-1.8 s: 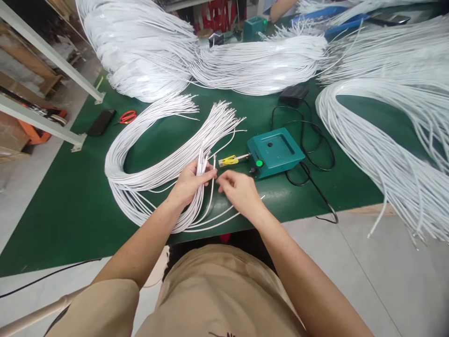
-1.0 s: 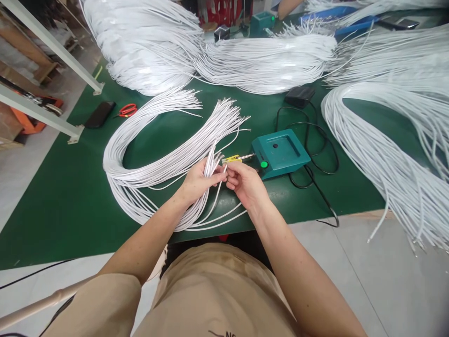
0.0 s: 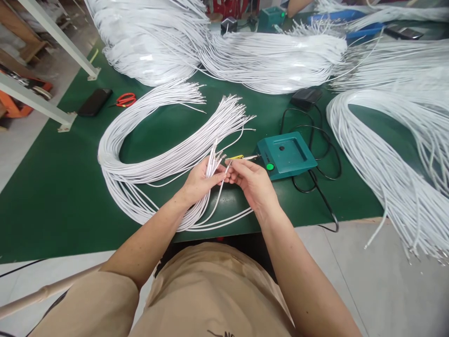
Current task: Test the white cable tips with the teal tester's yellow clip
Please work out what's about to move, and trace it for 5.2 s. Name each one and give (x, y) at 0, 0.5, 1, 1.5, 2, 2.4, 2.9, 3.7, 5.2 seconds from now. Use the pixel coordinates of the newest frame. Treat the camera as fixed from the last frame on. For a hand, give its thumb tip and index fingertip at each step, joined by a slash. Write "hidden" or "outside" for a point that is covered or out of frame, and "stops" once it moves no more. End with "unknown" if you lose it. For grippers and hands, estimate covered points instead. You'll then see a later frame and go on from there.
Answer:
left hand: (228, 175)/(223, 166) (226, 174)/(222, 169) (225, 174)/(225, 159) (230, 172)/(227, 163) (231, 168)/(224, 165) (231, 169)/(225, 165) (227, 169)/(221, 166) (226, 171)/(221, 155) (228, 179)/(220, 173)
right hand: (233, 160)/(227, 162) (236, 162)/(231, 167) (229, 167)/(227, 171) (241, 160)/(237, 158) (249, 157)/(244, 161) (249, 157)/(244, 160) (256, 149)/(259, 134) (218, 206)/(213, 211) (227, 168)/(229, 174)

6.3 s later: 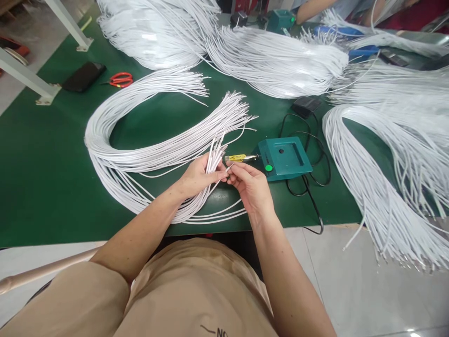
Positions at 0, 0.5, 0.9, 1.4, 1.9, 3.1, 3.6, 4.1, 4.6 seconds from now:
left hand: (227, 174)/(222, 170) (227, 172)/(221, 168) (227, 173)/(218, 167) (228, 167)/(218, 161) (230, 167)/(221, 161) (227, 166)/(219, 161) (228, 167)/(222, 162) (222, 163)/(216, 155) (223, 167)/(222, 156)
right hand: (231, 165)/(228, 162) (233, 163)/(230, 163) (232, 163)/(228, 170) (245, 157)/(241, 159) (229, 155)/(225, 158) (249, 157)/(242, 161) (258, 148)/(260, 136) (212, 182)/(211, 185) (217, 186)/(217, 193)

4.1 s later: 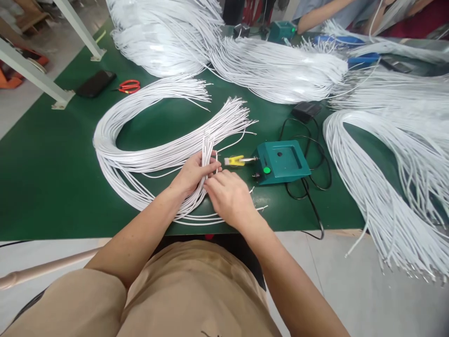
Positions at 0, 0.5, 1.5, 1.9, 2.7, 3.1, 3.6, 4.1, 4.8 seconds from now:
left hand: (222, 164)/(217, 156) (222, 168)/(222, 158) (227, 173)/(219, 167) (225, 173)/(218, 167) (226, 173)/(219, 168) (228, 174)/(223, 170) (226, 172)/(220, 168) (224, 172)/(220, 168) (224, 169)/(215, 166)
right hand: (212, 183)/(211, 185) (216, 187)/(217, 194) (231, 156)/(233, 161) (222, 163)/(228, 164) (230, 160)/(231, 166) (232, 150)/(229, 161) (235, 155)/(228, 161) (232, 153)/(227, 160) (230, 163)/(226, 169)

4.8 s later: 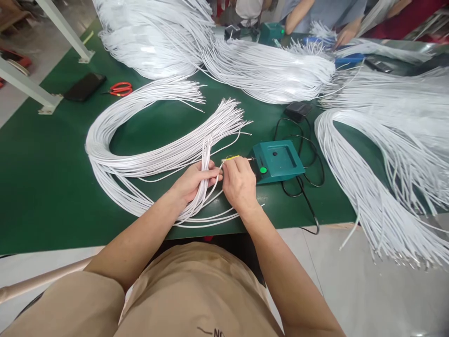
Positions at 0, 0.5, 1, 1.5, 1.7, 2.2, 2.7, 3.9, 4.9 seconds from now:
left hand: (222, 171)/(212, 168) (223, 169)/(216, 167) (226, 170)/(218, 167) (220, 168)/(212, 165) (216, 166)/(211, 158) (219, 168)/(217, 161) (224, 176)/(222, 168) (223, 172)/(216, 169) (223, 173)/(214, 167)
right hand: (227, 165)/(223, 170) (243, 160)/(237, 162) (242, 158)/(238, 159) (243, 158)/(243, 147) (205, 189)/(203, 192) (209, 197)/(206, 199) (222, 164)/(224, 166) (228, 162)/(226, 160) (226, 164)/(223, 170)

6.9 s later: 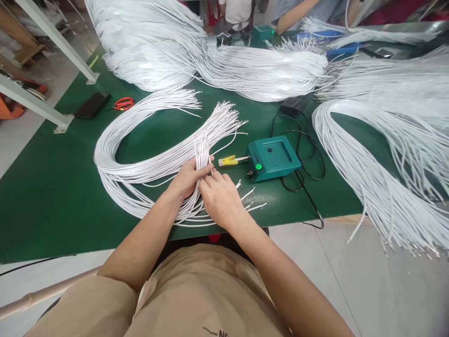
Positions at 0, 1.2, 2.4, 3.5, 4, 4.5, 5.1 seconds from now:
left hand: (214, 166)/(213, 159) (220, 170)/(212, 168) (219, 171)/(208, 171) (220, 167)/(208, 169) (219, 168)/(212, 169) (220, 168)/(211, 168) (221, 166)/(215, 166)
right hand: (204, 189)/(202, 191) (222, 159)/(224, 167) (224, 165)/(220, 172) (222, 159)/(214, 158) (226, 160)/(223, 167) (223, 160)/(222, 166) (239, 158)/(234, 161)

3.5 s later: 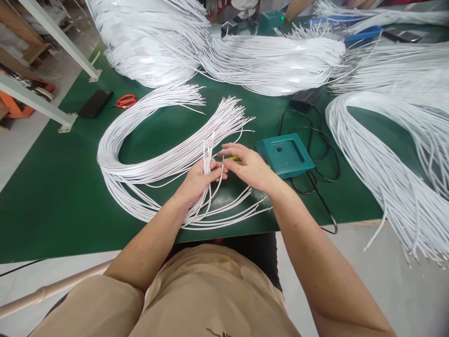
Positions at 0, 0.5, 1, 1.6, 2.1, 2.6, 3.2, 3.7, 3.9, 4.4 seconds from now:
left hand: (225, 169)/(213, 171) (224, 170)/(217, 170) (225, 170)/(215, 170) (226, 167)/(219, 167) (227, 170)/(220, 168) (221, 169)/(213, 165) (219, 167)/(222, 164) (215, 162)/(217, 160) (217, 164)/(219, 163) (220, 170)/(216, 167)
right hand: (228, 160)/(218, 159) (232, 162)/(229, 168) (229, 161)/(227, 167) (245, 158)/(240, 162) (247, 155)/(244, 152) (226, 166)/(224, 164) (222, 175)/(220, 179) (216, 164)/(219, 173) (216, 164)/(218, 173) (217, 160)/(217, 161)

